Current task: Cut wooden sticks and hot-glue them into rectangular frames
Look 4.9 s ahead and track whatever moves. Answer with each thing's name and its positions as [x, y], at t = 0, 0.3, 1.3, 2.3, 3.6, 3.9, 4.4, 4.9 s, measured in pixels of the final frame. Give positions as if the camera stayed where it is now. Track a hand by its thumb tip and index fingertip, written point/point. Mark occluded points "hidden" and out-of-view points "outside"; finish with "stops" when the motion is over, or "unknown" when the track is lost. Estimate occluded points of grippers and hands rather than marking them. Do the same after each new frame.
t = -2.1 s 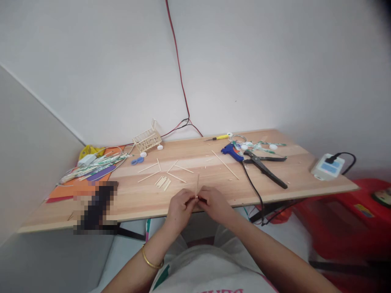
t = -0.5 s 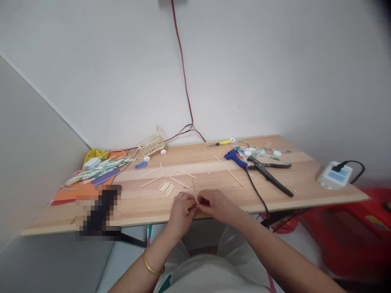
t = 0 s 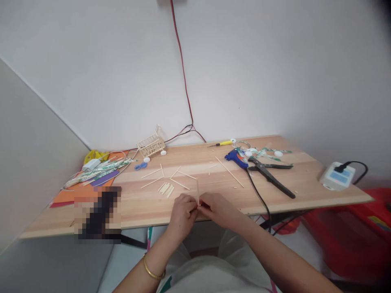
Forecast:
black cutting pliers: [266, 171] [266, 171] [265, 169] [288, 165] [230, 212] [231, 214] [233, 214] [229, 215]
long wooden stick: [198, 191] [200, 189] [206, 175] [197, 173] [219, 180] [224, 184] [222, 183] [221, 182]
short wooden stick piece: [198, 203] [199, 203] [204, 201] [199, 198] hidden hidden hidden [208, 211]
left hand: [198, 208]/[201, 211] [198, 208]/[202, 211] [207, 207]/[207, 216] [201, 204]/[202, 209] [212, 217]/[213, 226] [213, 218]/[213, 230] [213, 219]/[214, 230] [214, 216]/[213, 227]
right hand: [200, 208]/[204, 211] [201, 207]/[203, 210] [258, 178]/[262, 161] [285, 168]/[274, 163] [241, 235]/[232, 212] [243, 239]/[233, 213] [245, 238]/[238, 217] [235, 233]/[243, 229]

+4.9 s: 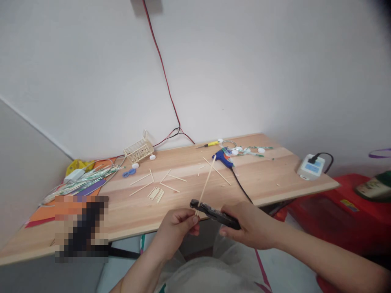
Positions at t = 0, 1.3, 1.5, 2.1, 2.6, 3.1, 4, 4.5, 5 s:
black cutting pliers: [215, 215] [220, 220] [223, 217] [222, 212] [221, 209] [221, 210] [221, 207] [224, 203] [216, 202]
long wooden stick: [206, 183] [211, 193] [210, 191] [206, 189] [204, 187] [202, 186] [200, 184] [206, 182] [194, 181]
short wooden stick piece: [195, 212] [199, 210] [200, 205] [200, 202] [200, 202] [199, 202] [198, 201] [173, 195] hidden
left hand: [201, 217]/[201, 229] [204, 213]/[200, 215] [204, 210]/[201, 212] [204, 207]/[201, 209] [204, 206]/[200, 209] [204, 206]/[200, 208] [204, 206]/[200, 210] [169, 199]/[171, 205] unknown
right hand: [222, 231]/[230, 226] [217, 217]/[226, 239] [216, 206]/[227, 231] [214, 203]/[227, 225] [213, 199]/[227, 221] [213, 202]/[228, 223] [213, 199]/[227, 221] [217, 195]/[228, 215] [210, 196]/[220, 215]

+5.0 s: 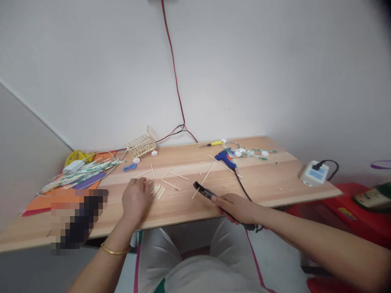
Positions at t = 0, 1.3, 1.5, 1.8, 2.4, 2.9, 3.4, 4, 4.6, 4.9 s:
black cutting pliers: [219, 203] [214, 194] [214, 194] [213, 193] [269, 171] [258, 169] [251, 162] [220, 165] [243, 161] [259, 170]
long wooden stick: [203, 180] [217, 176] [236, 176] [273, 178] [273, 178] [283, 198] hidden [219, 188] [151, 179] [151, 175]
short wooden stick piece: hidden hidden hidden [188, 183] [188, 183] [187, 180] [149, 185] [146, 188] hidden hidden
right hand: [213, 196]/[222, 215] [208, 188]/[211, 204] [207, 189]/[208, 203] [206, 186]/[212, 199] [270, 180]/[282, 181] [265, 181]/[270, 180] [248, 179]/[250, 180] [212, 183]/[216, 182] [240, 170]/[252, 171] [257, 179]/[269, 173]

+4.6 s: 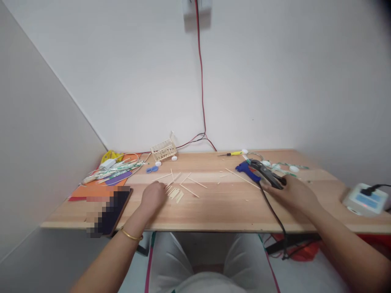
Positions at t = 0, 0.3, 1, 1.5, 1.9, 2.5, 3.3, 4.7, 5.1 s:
black cutting pliers: [268, 174] [287, 185] [288, 184] [288, 184] [288, 184] [288, 184] [288, 184] [288, 184] [282, 181]
long wooden stick: [173, 181] [173, 178] [233, 181] [227, 195] [230, 195] [233, 199] [230, 200] [234, 176] [227, 178]
short wooden stick piece: hidden hidden [220, 197] [218, 202] [219, 203] [221, 205] hidden [224, 196] [216, 195]
left hand: [163, 191]/[163, 193] [163, 187]/[162, 193] [224, 197]/[222, 203] [217, 204]/[219, 206] [219, 206]/[220, 210] [219, 209]/[221, 212] [217, 210]/[220, 216] [229, 195]/[230, 198] [221, 194]/[218, 198]
right hand: [264, 183]/[278, 186] [284, 195]/[299, 190] [226, 195]/[224, 196] [221, 208]/[218, 207] [222, 210]/[220, 213] [223, 212]/[222, 213] [223, 209]/[222, 211] [225, 206]/[227, 199] [270, 190]/[276, 172]

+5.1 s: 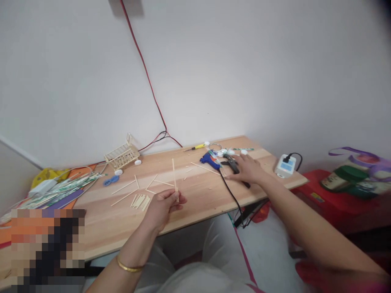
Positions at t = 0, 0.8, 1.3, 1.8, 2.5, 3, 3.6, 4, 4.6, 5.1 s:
black cutting pliers: [234, 167] [205, 186] [197, 190] [198, 191] [199, 191] [198, 193] [206, 199] [208, 201] [206, 200] [205, 198]
long wooden stick: [175, 179] [177, 175] [183, 176] [189, 180] [190, 179] [187, 178] [196, 180] stops
left hand: [182, 193]/[181, 197] [181, 191]/[183, 196] [182, 195]/[188, 197] [181, 195]/[189, 199] [184, 196]/[190, 199] [187, 194]/[186, 196] [194, 189]/[191, 190] stops
right hand: [226, 177]/[230, 160] [215, 198]/[202, 180] [210, 200]/[197, 187] [207, 202]/[200, 187] [207, 204]/[203, 193] [199, 197]/[207, 205] [197, 188]/[209, 205] stops

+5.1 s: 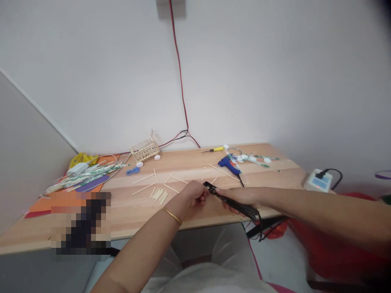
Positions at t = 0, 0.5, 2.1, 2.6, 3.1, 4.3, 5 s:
black cutting pliers: [229, 201] [226, 200] [259, 179] stops
short wooden stick piece: hidden hidden [191, 196] [201, 193] [203, 193] [202, 203] [201, 204]
short wooden stick piece: hidden hidden hidden [205, 185] [205, 191] [205, 200] [204, 200]
left hand: [210, 188]/[210, 193] [209, 192]/[206, 192] [195, 193]/[194, 197] [203, 193]/[206, 198] [205, 200]/[208, 202] [204, 211]/[203, 214] [199, 209]/[200, 213]
right hand: [216, 187]/[227, 208] [216, 192]/[229, 209] [219, 174]/[219, 175] [206, 188]/[204, 189] [205, 198]/[204, 199] [205, 208]/[204, 209] [203, 207]/[202, 210]

